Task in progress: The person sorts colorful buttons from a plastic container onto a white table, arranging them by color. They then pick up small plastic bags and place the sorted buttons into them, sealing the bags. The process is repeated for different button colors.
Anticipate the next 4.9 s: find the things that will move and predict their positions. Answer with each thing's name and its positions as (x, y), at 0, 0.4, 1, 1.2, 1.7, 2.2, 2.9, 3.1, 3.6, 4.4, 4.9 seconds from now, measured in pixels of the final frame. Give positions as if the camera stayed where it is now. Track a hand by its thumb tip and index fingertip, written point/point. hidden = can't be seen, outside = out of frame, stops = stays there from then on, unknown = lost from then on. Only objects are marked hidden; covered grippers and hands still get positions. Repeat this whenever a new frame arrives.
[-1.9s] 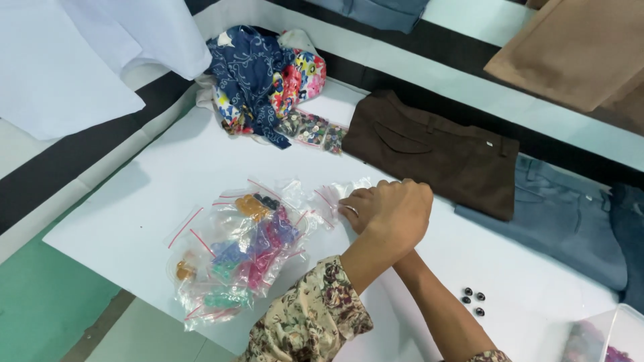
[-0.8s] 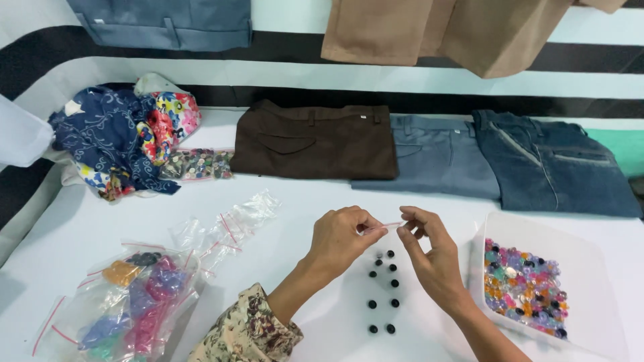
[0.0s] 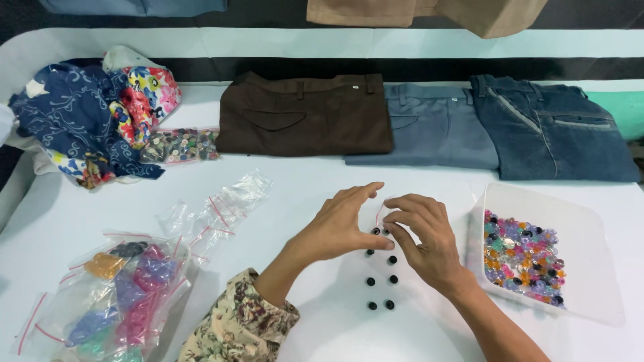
small clear zip bag: (383, 221) (375, 221) (363, 205) (365, 208) (370, 217) (369, 214) (350, 197) (354, 200) (362, 203) (370, 211) (375, 216)
pair of black buttons: hidden hidden (377, 227) (378, 228) (371, 222) (365, 220) (354, 217) (358, 221) (366, 224) hidden hidden
pair of black buttons: (376, 231) (376, 231) (376, 231) (376, 231) (376, 231) (376, 231) (376, 231) (376, 231) (376, 231) (393, 211) (374, 222)
left hand: (393, 251)/(381, 186) (382, 251)/(387, 207) (370, 226)/(369, 191) (371, 231)/(372, 193) (379, 242)/(379, 205) (378, 236)/(380, 199) (352, 198)/(360, 171) (355, 202)/(364, 175) (368, 216)/(374, 180) (379, 233)/(379, 193) (385, 241)/(389, 201)
right hand: (388, 223)/(384, 220) (382, 230)/(375, 229) (381, 229)/(378, 222) (379, 229)/(375, 223) (385, 216)/(380, 204) (397, 207)/(394, 197) (381, 245)/(376, 236) (374, 229)/(371, 216) (377, 230)/(375, 224) (392, 217)/(391, 205) (390, 216)/(387, 200)

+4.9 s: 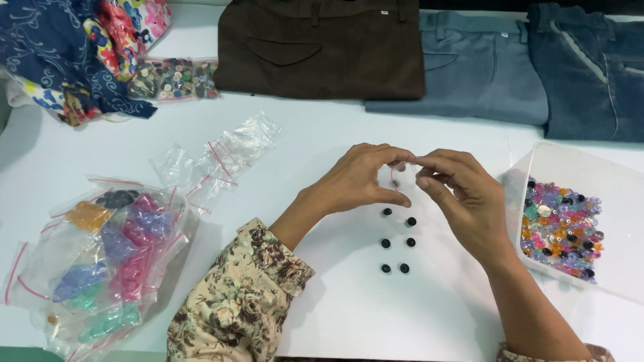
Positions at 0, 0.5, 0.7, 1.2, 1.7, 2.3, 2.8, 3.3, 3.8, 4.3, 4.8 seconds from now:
small clear zip bag: (399, 177) (367, 140) (373, 144) (400, 182) (398, 176) (377, 156) (404, 191) (389, 175) (365, 151) (402, 201) (403, 201)
pair of black buttons: (387, 211) (387, 211) (394, 215) (415, 184) hidden hidden hidden hidden hidden hidden hidden
pair of black buttons: (385, 243) (385, 243) (385, 243) (385, 243) (385, 243) (385, 243) (407, 194) hidden hidden hidden hidden
pair of black buttons: (386, 267) (386, 267) (386, 267) (386, 267) (386, 267) (386, 267) (386, 267) (386, 267) (386, 279) (428, 204) (408, 198)
left hand: (409, 206)/(417, 160) (382, 168)/(380, 116) (390, 177)/(388, 125) (410, 211)/(417, 171) (406, 202)/(412, 162) (390, 183)/(393, 135) (409, 220)/(412, 191) (398, 201)/(410, 162) (375, 177)/(388, 135) (407, 232)/(421, 194) (410, 228)/(427, 192)
right hand: (419, 180)/(419, 160) (395, 226)/(391, 204) (387, 221)/(383, 210) (415, 191)/(412, 176) (423, 187)/(420, 176) (390, 247)/(382, 240) (415, 205)/(412, 177) (419, 214)/(419, 198) (385, 281)/(384, 288) (426, 215)/(426, 202) (437, 194)/(436, 186)

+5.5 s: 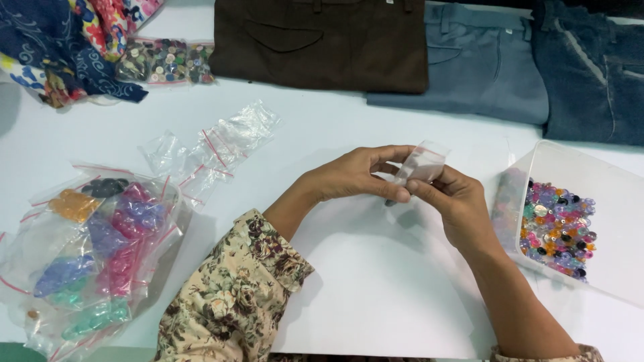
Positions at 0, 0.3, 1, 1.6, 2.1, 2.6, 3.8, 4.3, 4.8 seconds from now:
small clear zip bag: (418, 171) (434, 160) (435, 165) (438, 165) (427, 157) (422, 158) (428, 153) (425, 157) (430, 166)
left hand: (409, 202)/(420, 154) (412, 187)/(413, 171) (412, 192)/(408, 182) (417, 198)/(405, 199) (420, 196)/(413, 183) (416, 188)/(405, 180) (417, 186)/(406, 185) (416, 169)/(412, 169) (418, 178)/(415, 178)
right hand: (404, 185)/(407, 177) (422, 171)/(424, 163) (414, 173)/(416, 170) (413, 180)/(419, 175) (424, 171)/(426, 173) (421, 173)/(425, 174) (421, 172)/(422, 175) (427, 168)/(427, 164) (430, 162)/(432, 164)

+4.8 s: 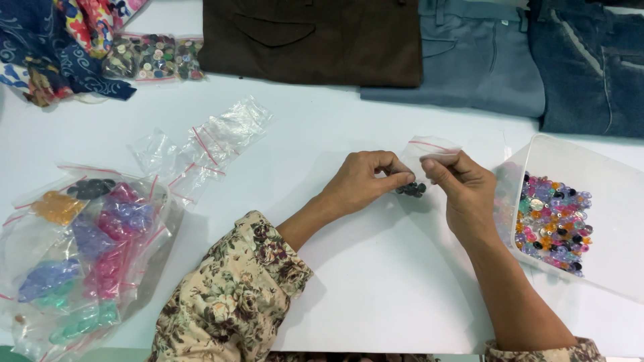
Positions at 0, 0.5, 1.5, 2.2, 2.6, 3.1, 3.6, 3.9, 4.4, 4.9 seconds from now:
small clear zip bag: (424, 165) (419, 169) (408, 172) (412, 175) (414, 179) (407, 181) (401, 171) (396, 174) (397, 174) (392, 188)
left hand: (411, 178)/(408, 177) (411, 171)/(408, 171) (409, 165)/(406, 164) (408, 160)/(407, 160) (409, 160)/(410, 162) (414, 179)/(411, 169) (408, 169)/(403, 165) (403, 169)/(399, 163) (404, 158)/(401, 155) (403, 187)/(403, 182)
right hand: (424, 161)/(426, 163) (423, 164)/(426, 171) (425, 164)/(423, 166) (388, 191)/(391, 184) (378, 197)/(380, 190) (376, 198)/(380, 195) (381, 186)/(380, 184) (385, 186)/(382, 187) (401, 181)/(400, 186) (424, 175)/(419, 175)

